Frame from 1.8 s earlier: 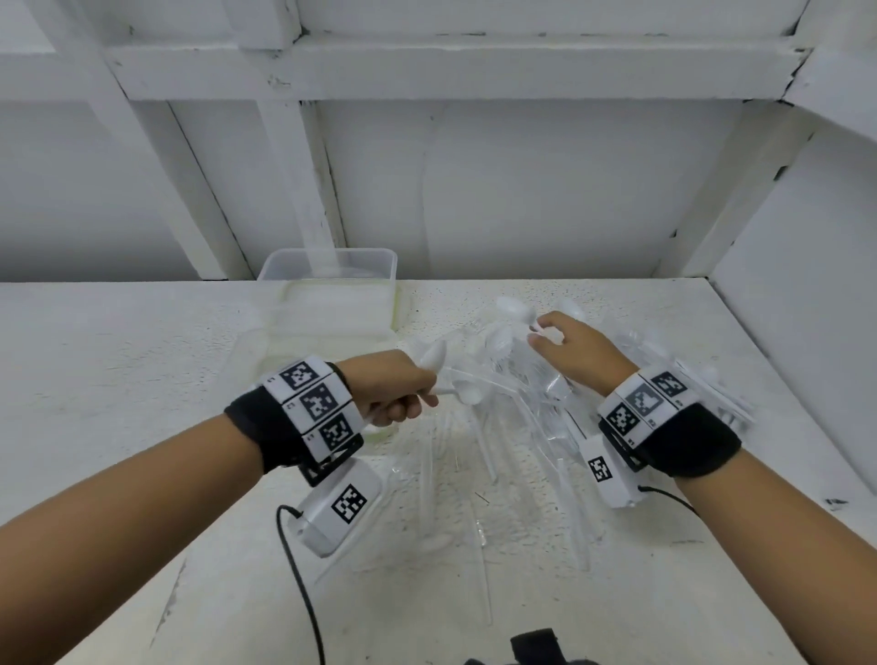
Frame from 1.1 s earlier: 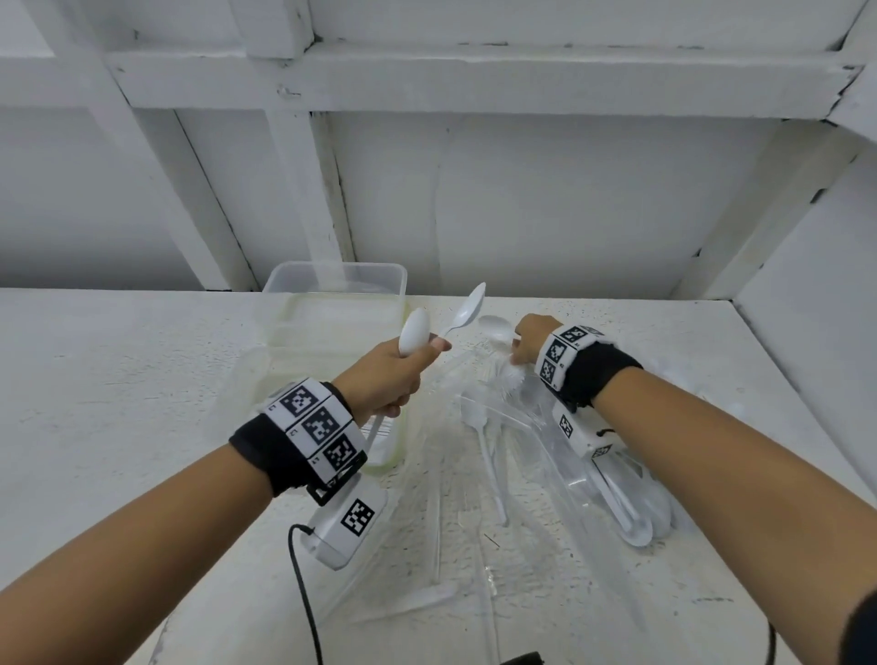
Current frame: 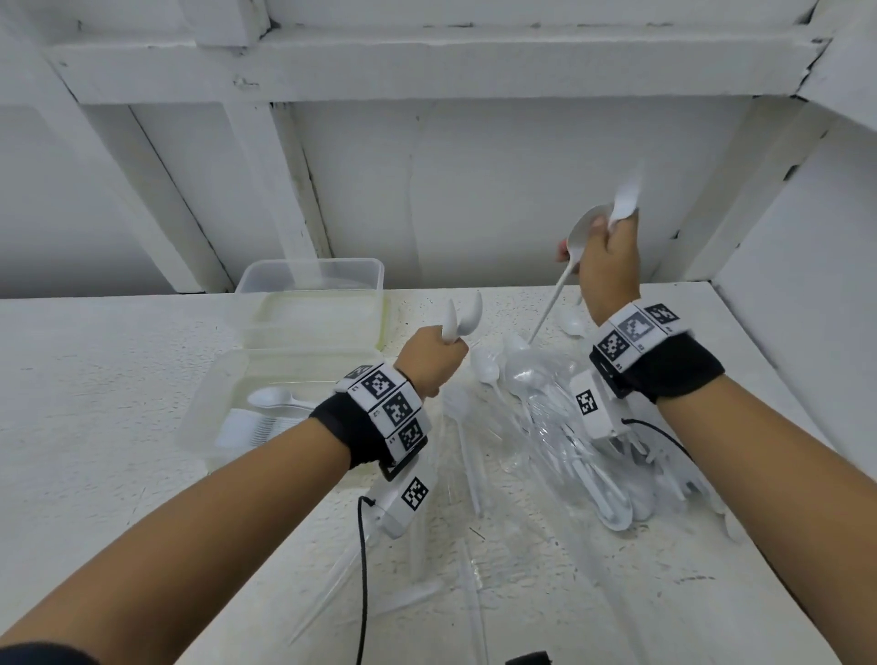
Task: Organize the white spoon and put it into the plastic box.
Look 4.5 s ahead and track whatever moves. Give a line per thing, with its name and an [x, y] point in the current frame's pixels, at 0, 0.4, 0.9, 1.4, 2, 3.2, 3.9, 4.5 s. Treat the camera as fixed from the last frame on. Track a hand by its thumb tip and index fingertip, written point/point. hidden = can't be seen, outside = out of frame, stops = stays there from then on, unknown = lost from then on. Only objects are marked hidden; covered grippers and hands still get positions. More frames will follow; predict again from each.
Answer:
bunch of white plastic spoons: [456, 324] [493, 325] [466, 275] [354, 201] [324, 272] [335, 321] [300, 333] [306, 335]
pair of white plastic spoons: [592, 233] [562, 294] [563, 279] [462, 399] [501, 410] [534, 383] [472, 405] [457, 409]
left hand: [460, 344]/[461, 353] [476, 346]/[473, 348] [452, 293]/[454, 289] [361, 206]/[359, 214] [335, 278]/[334, 283] [335, 354]/[344, 351] [333, 343]/[337, 355] [335, 355]/[339, 360]
right hand: [601, 215]/[600, 202] [551, 282]/[546, 272] [543, 274]/[544, 297] [465, 438]/[483, 443] [501, 423]/[514, 425] [482, 407]/[472, 410] [442, 417]/[437, 397] [438, 416]/[440, 410]

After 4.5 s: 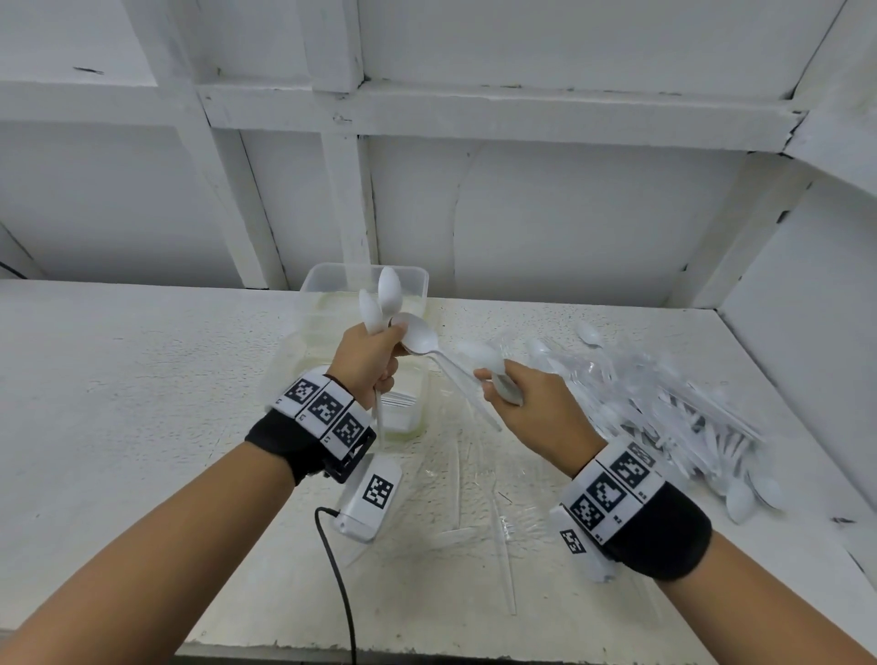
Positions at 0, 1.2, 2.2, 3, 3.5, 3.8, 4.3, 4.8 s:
bunch of white plastic spoons: [380, 310] [432, 353] [435, 366] [434, 380] [427, 361] [421, 365] [418, 367] [427, 362]
pair of white plastic spoons: [499, 377] [471, 319] [479, 316] [474, 315] hidden hidden hidden hidden
left hand: [400, 329]/[404, 332] [427, 343]/[430, 348] [427, 367]/[444, 379] [441, 373]/[452, 379] [429, 365]/[437, 366] [425, 367]/[441, 365] [424, 367]/[433, 366] [435, 362]/[444, 358]
right hand: [484, 379]/[483, 379] [442, 347]/[438, 353] [449, 333]/[448, 344] [449, 331]/[469, 320] [432, 336]/[428, 346] [437, 339]/[428, 338] [473, 332]/[469, 311] [438, 349]/[432, 333]

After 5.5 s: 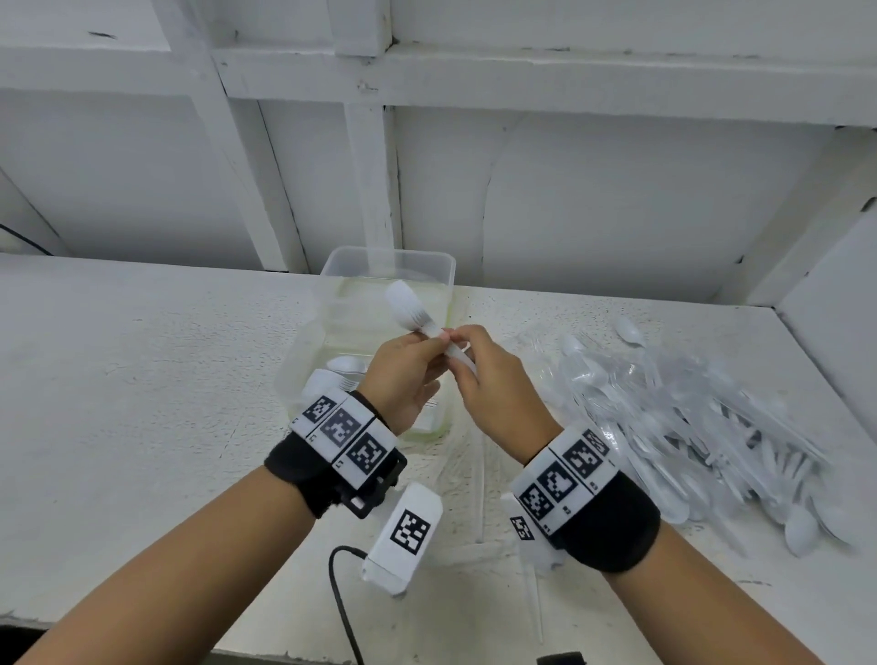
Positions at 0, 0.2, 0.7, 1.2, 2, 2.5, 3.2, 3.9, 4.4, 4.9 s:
bunch of white plastic spoons: [428, 326] [436, 314] [403, 326] [396, 346] [359, 373] [361, 378] [367, 373] hidden hidden hidden
left hand: [451, 336]/[465, 338] [419, 344]/[427, 353] [346, 355]/[343, 364] [355, 369]/[357, 363] [299, 333]/[295, 329] [299, 331]/[305, 338] [291, 322]/[295, 328] [559, 281]/[559, 285] [622, 317]/[608, 317] [611, 310]/[605, 316]
right hand: [450, 348]/[445, 330] [460, 337]/[455, 320] [428, 338]/[423, 326] [423, 346]/[417, 338] [383, 377]/[377, 365] [391, 374]/[377, 371] [385, 375]/[383, 369] [612, 321]/[603, 321] [658, 324]/[653, 324] [662, 335]/[673, 353]

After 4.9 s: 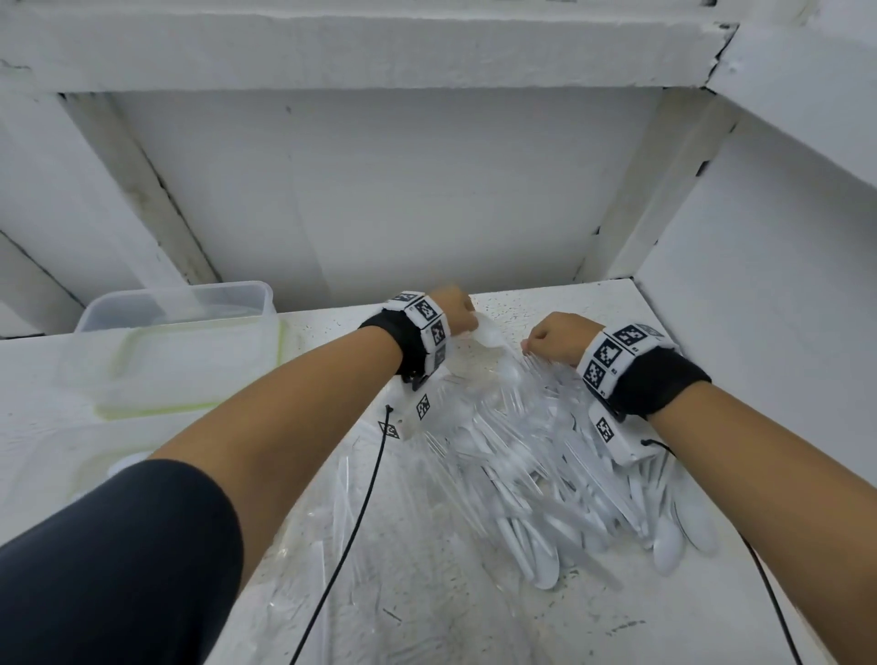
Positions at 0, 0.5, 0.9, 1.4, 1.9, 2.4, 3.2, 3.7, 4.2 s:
bunch of white plastic spoons: [482, 326] [383, 271] [410, 324] [423, 357] [392, 319] [304, 282] [388, 337] [437, 381] [334, 340]
pair of white plastic spoons: hidden hidden [513, 331] [519, 298] [541, 247] [536, 340] [549, 269] [532, 341] [492, 401]
left hand: [469, 319]/[465, 326] [383, 253]/[379, 243] [410, 341]/[398, 334] [420, 375]/[408, 369] [382, 323]/[379, 327] [311, 280]/[302, 280] [414, 359]/[399, 359] [465, 403]/[422, 400] [370, 356]/[349, 368]
right hand: [524, 341]/[539, 356] [509, 365]/[508, 363] [501, 307]/[500, 311] [519, 266]/[510, 276] [532, 246]/[529, 238] [527, 344]/[559, 366] [561, 284]/[556, 287] [516, 366]/[520, 375] [493, 420]/[519, 439]

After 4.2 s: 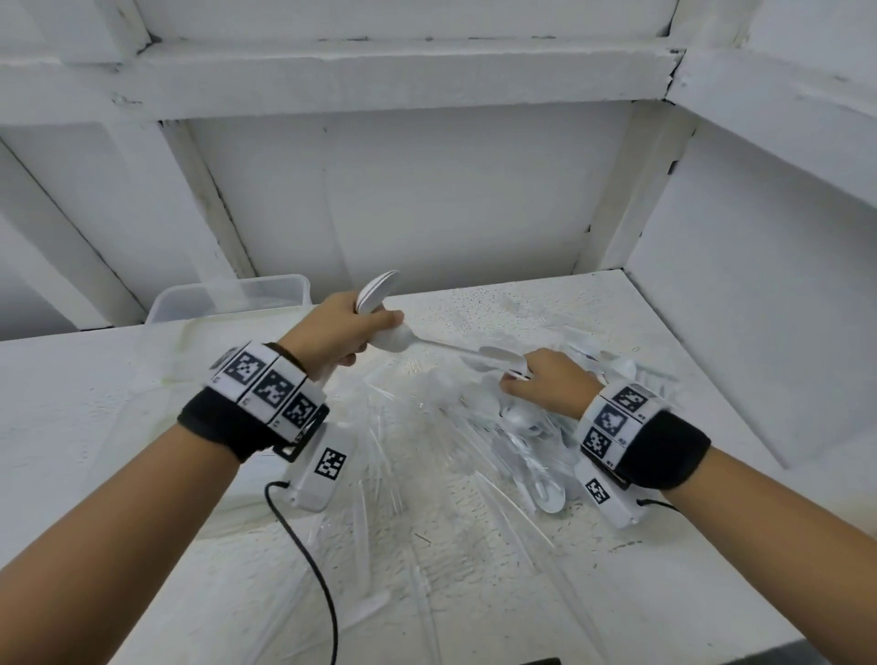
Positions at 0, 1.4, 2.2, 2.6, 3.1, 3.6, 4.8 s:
bunch of white plastic spoons: [373, 302] [289, 366] [278, 387] [296, 413] [327, 426] [334, 451] [321, 440]
pair of white plastic spoons: [502, 361] [366, 313] [338, 350] [358, 340] [356, 342] [360, 341] [335, 367]
left hand: [401, 315]/[385, 324] [306, 362]/[321, 384] [303, 356]/[312, 372] [250, 339]/[330, 354] [297, 358]/[369, 372] [335, 383]/[349, 424] [293, 365]/[318, 391]
right hand: [502, 378]/[525, 390] [353, 316]/[367, 319] [304, 388]/[306, 392] [329, 355]/[338, 375] [313, 374]/[344, 360] [319, 362]/[355, 346] [355, 376]/[340, 355]

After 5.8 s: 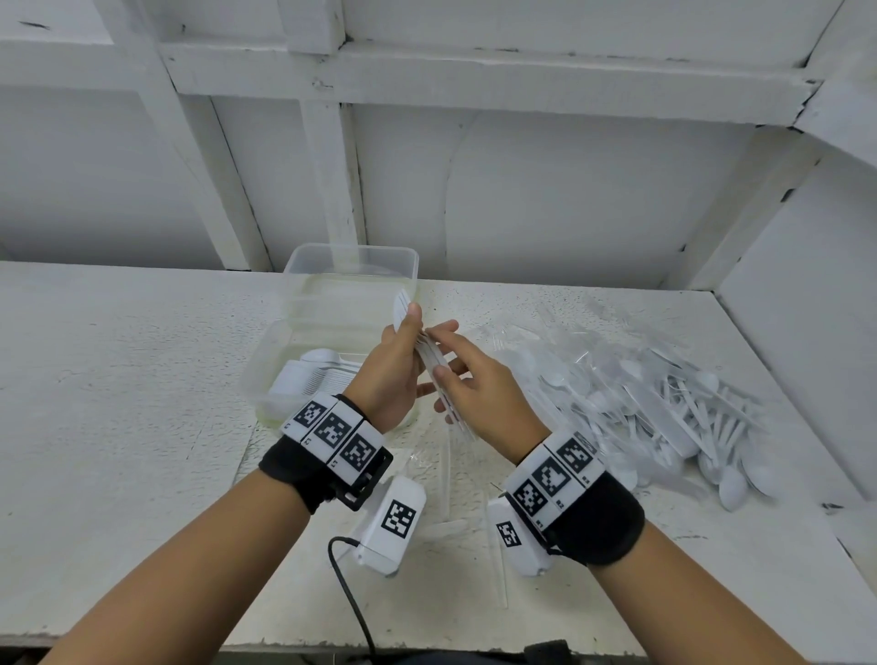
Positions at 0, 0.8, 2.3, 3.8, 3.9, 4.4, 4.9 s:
bunch of white plastic spoons: [430, 359] [418, 341] [368, 320] [335, 367] [337, 366] [346, 359] [346, 359]
left hand: [416, 300]/[419, 322] [389, 279]/[400, 307] [324, 354]/[326, 356] [258, 335]/[269, 338] [259, 334]/[270, 338] [272, 304]/[277, 299] [521, 387]/[525, 386]
right hand: [434, 361]/[420, 322] [419, 351]/[409, 316] [384, 326]/[372, 311] [350, 357]/[341, 357] [351, 357]/[344, 356] [372, 334]/[365, 328] [583, 402]/[571, 392]

